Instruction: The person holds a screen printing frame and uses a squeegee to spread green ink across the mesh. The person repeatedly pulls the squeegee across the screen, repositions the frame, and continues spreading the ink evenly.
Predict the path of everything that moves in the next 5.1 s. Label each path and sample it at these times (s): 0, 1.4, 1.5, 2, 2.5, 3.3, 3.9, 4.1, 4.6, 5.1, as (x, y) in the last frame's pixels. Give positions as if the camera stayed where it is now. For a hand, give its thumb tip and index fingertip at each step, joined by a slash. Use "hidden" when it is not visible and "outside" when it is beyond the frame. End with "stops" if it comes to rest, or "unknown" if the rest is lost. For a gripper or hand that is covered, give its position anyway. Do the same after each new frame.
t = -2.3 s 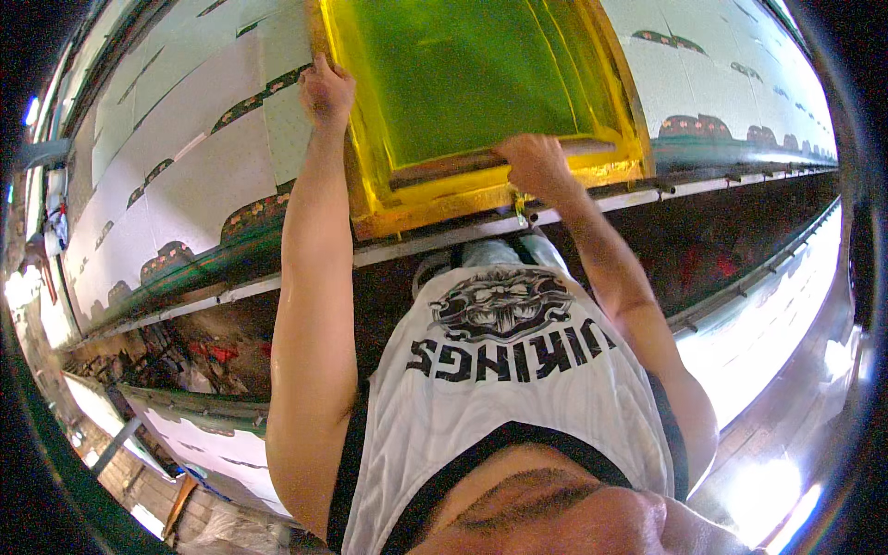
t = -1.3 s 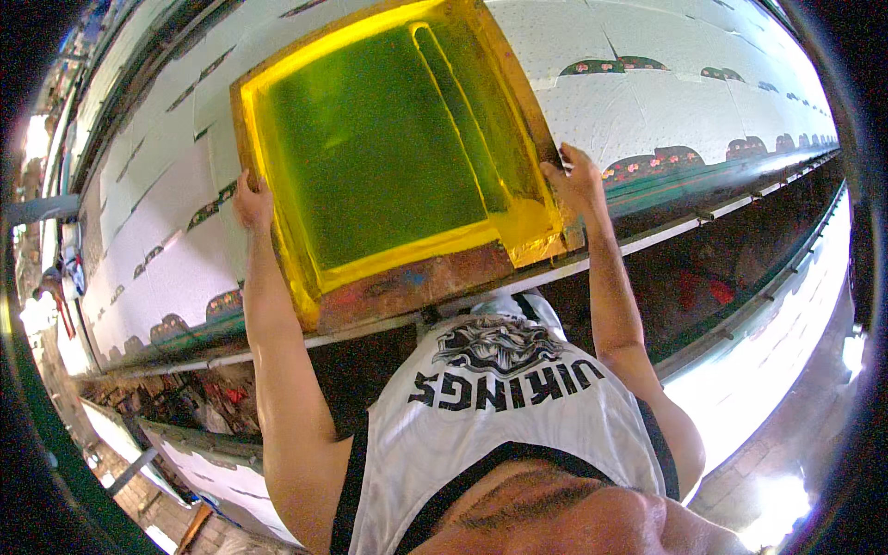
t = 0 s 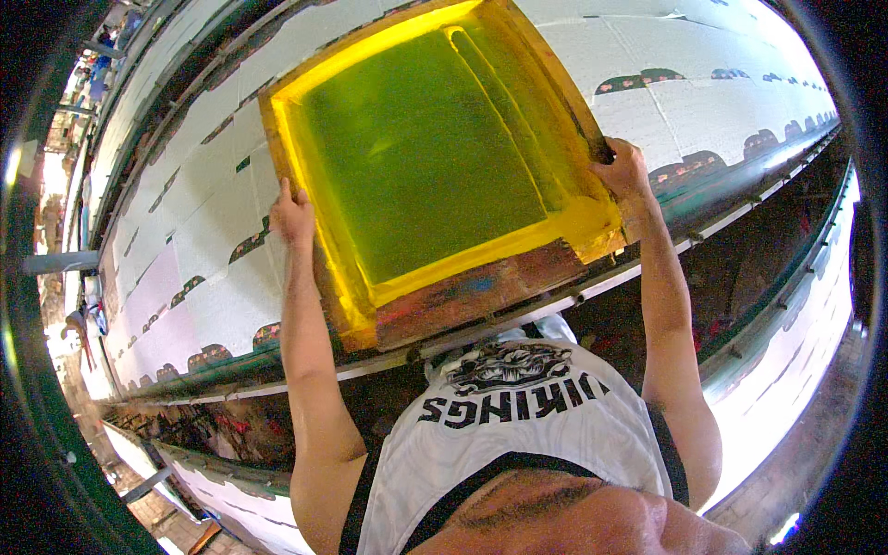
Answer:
yellow wooden screen printing frame: (433, 164) (501, 154) (502, 157) (502, 164) (497, 157) (505, 154) stops
wooden squeegee: (479, 293) (553, 275) (556, 275) (551, 251) (522, 197) (471, 76) (481, 46) (506, 88) (570, 244) (579, 249)
left hand: (301, 191)/(284, 179) (382, 173)/(363, 163) (384, 172)/(365, 162) (385, 170)/(367, 158) (387, 171)/(371, 157) (380, 177)/(364, 162) (379, 180)/(365, 165) (378, 179)/(364, 164) (380, 171)/(367, 157) (380, 168)/(363, 160)
right hand: (592, 165)/(598, 146) (574, 301)/(555, 265) (569, 296)/(547, 269) (565, 254)/(551, 244) (536, 203)/(523, 190) (474, 74)/(471, 71) (484, 48)/(484, 45) (512, 85)/(504, 84) (581, 245)/(568, 233) (583, 256)/(571, 244)

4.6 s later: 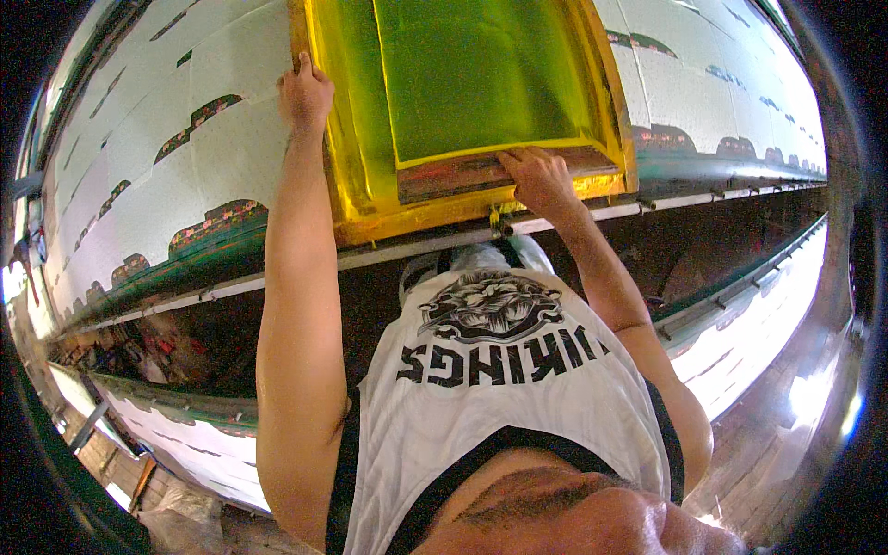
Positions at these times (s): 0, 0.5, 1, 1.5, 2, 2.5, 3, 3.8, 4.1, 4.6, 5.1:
yellow wooden screen printing frame: (458, 76) (457, 73) (476, 64) (472, 59) (482, 54) (623, 55) (689, 74) (662, 77) (675, 80) (672, 79) (670, 72)
wooden squeegee: (505, 171) (514, 178) (525, 193) (525, 193) (525, 193) (525, 193) (525, 193) (683, 178) (698, 169) (660, 40) outside
left hand: (315, 71)/(305, 55) (316, 67)/(300, 58) (301, 76)/(283, 67) (300, 76)/(281, 66) (296, 82)/(278, 68) (464, 11)/outside (604, 39)/(584, 14) (600, 45)/(589, 23) (615, 42)/(597, 27) (610, 43)/(597, 27) (612, 48)/(602, 32)
right hand: (518, 175)/(505, 160) (517, 187)/(506, 172) (605, 120)/(614, 98) (594, 110)/(609, 98) (610, 106)/(620, 100) (704, 105)/(705, 97) (737, 130)/(739, 120) (724, 189)/(721, 168) (721, 172)/(717, 156) (684, 50)/(678, 41) outside

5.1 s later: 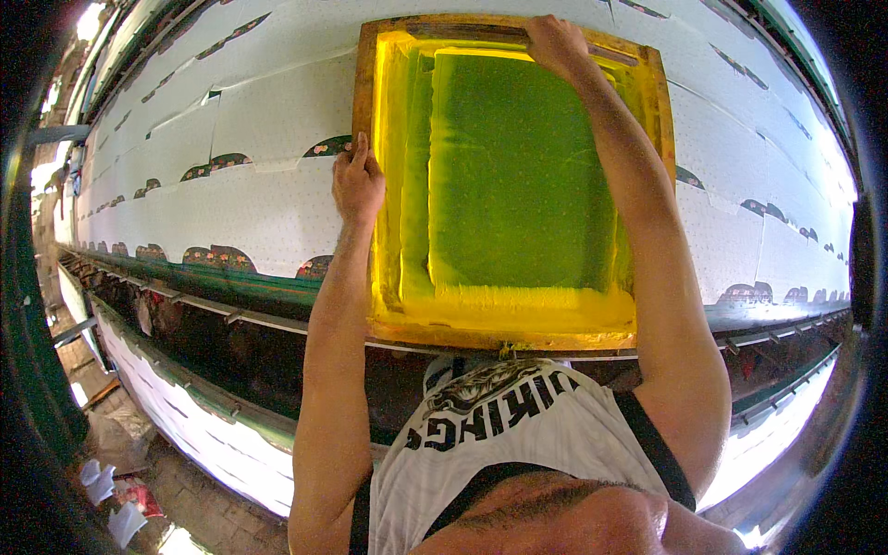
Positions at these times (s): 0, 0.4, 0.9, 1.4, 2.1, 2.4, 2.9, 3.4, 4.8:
yellow wooden screen printing frame: (511, 169) (516, 181) (515, 179) (514, 177) (523, 186) (533, 180) (587, 187) (723, 224) (739, 233)
wooden squeegee: (527, 37) (499, 87) (514, 275) (508, 281) (478, 311) stops
left hand: (370, 155)/(362, 136) (370, 150)/(365, 132) (379, 143)/(365, 124) (376, 142)/(361, 119) (362, 154)/(349, 131) (368, 149)/(353, 127) (381, 140)/(364, 113) (613, 151)/(604, 120) (665, 179)/(661, 156)
right hand: (538, 45)/(534, 33) (512, 95)/(508, 87) (518, 302)/(516, 293) (517, 318)/(515, 308) (639, 261)/(658, 244) (649, 260)/(660, 245) (699, 267)/(709, 254) (770, 273)/(772, 263) (775, 283)/(780, 271)

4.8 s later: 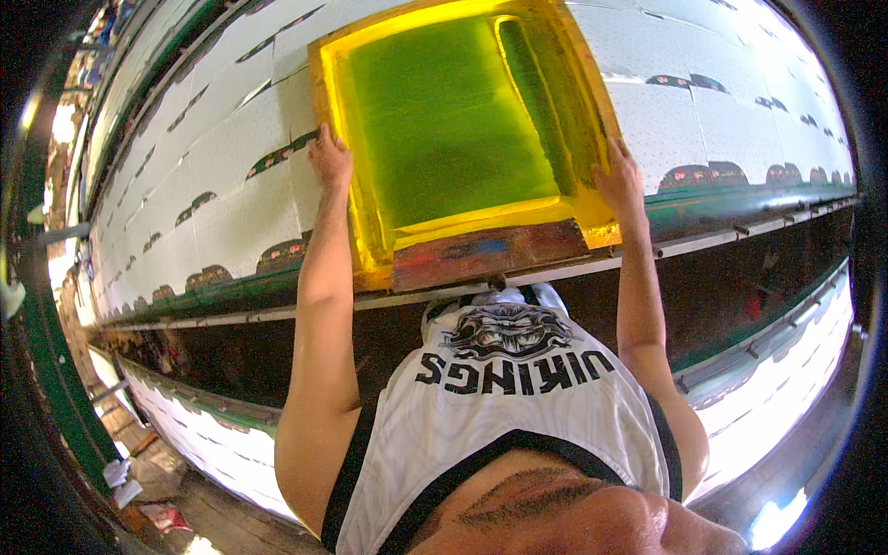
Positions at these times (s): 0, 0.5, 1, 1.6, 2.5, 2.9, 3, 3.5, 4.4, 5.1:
yellow wooden screen printing frame: (458, 132) (459, 132) (458, 133) (463, 127) (468, 134) (469, 129) (473, 126) (468, 130) (480, 118) (636, 96)
wooden squeegee: (488, 254) (490, 244) (460, 127) (455, 11) (503, 199) (506, 216) (506, 226) (501, 254) stops
left hand: (339, 139)/(323, 126) (338, 135)/(327, 123) (335, 135)/(330, 124) (338, 135)/(327, 132) (340, 127)/(327, 124) (348, 132)/(330, 120) (347, 133)/(330, 120) (336, 144)/(319, 130) (330, 143)/(316, 130) (469, 74)/(447, 53)
right hand: (594, 164)/(602, 143) (493, 259)/(476, 238) (458, 134)/(452, 120) (437, 13)/(441, 9) (515, 203)/(506, 194) (517, 226)/(508, 216) (515, 235)/(508, 225) (562, 203)/(566, 178) (611, 146)/(619, 132) (729, 138)/(730, 126)

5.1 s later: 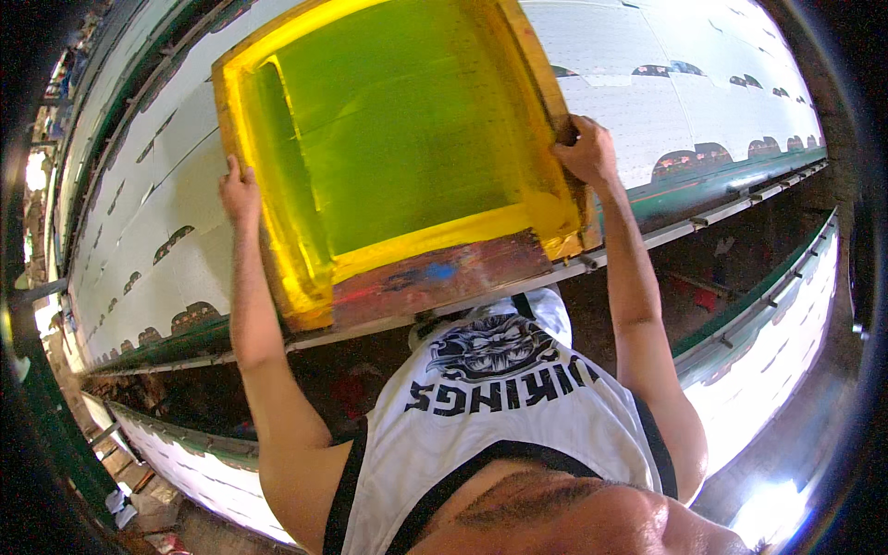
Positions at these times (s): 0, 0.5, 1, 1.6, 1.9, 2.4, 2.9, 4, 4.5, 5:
yellow wooden screen printing frame: (395, 139) (511, 109) (533, 113) (523, 115) (523, 111) (519, 119) (522, 121) (524, 123) (519, 124) (529, 112)
wooden squeegee: (441, 277) (441, 277) (441, 277) (582, 234) (584, 221) (503, 41) (481, 8) (556, 201) (555, 249) (494, 270)
left hand: (250, 169)/(232, 155) (356, 131)/(332, 116) (385, 131)/(362, 115) (397, 124)/(373, 110) (400, 121)/(378, 110) (393, 127)/(372, 115) (385, 127)/(370, 117) (394, 120)/(371, 108) (384, 128)/(361, 114) (379, 134)/(357, 118)
right hand: (556, 145)/(562, 126) (645, 138)/(650, 123) (653, 140)/(657, 125) (604, 249)/(586, 228) (599, 219)/(584, 198) (516, 45)/(506, 36) (480, 3)/(479, 4) (580, 209)/(570, 202) (600, 243)/(589, 220) (648, 146)/(657, 125)

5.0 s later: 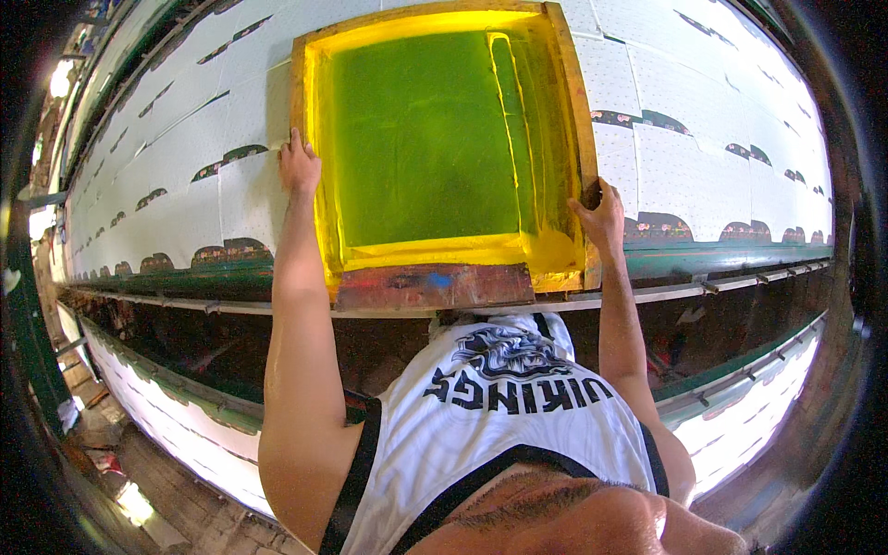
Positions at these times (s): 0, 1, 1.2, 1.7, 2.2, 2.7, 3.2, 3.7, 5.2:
yellow wooden screen printing frame: (441, 146) (604, 134) (662, 147) (696, 159) (676, 161) (684, 159) (683, 158) (683, 155) (683, 163)
wooden squeegee: (436, 286) (436, 286) (436, 286) (436, 286) (706, 271) (702, 260) (684, 114) (682, 99) (708, 205)
left hand: (310, 145)/(294, 129) (420, 93)/(400, 70) (521, 94)/(505, 66) (604, 121)/(591, 95) stops
right hand: (576, 201)/(599, 180) (708, 195)/(712, 181) (737, 205)/(740, 192) (752, 214)/(756, 201) (715, 279)/(714, 258) (707, 262)/(705, 248) (694, 124)/(687, 113) (688, 102)/(685, 98) (720, 214)/(710, 201)

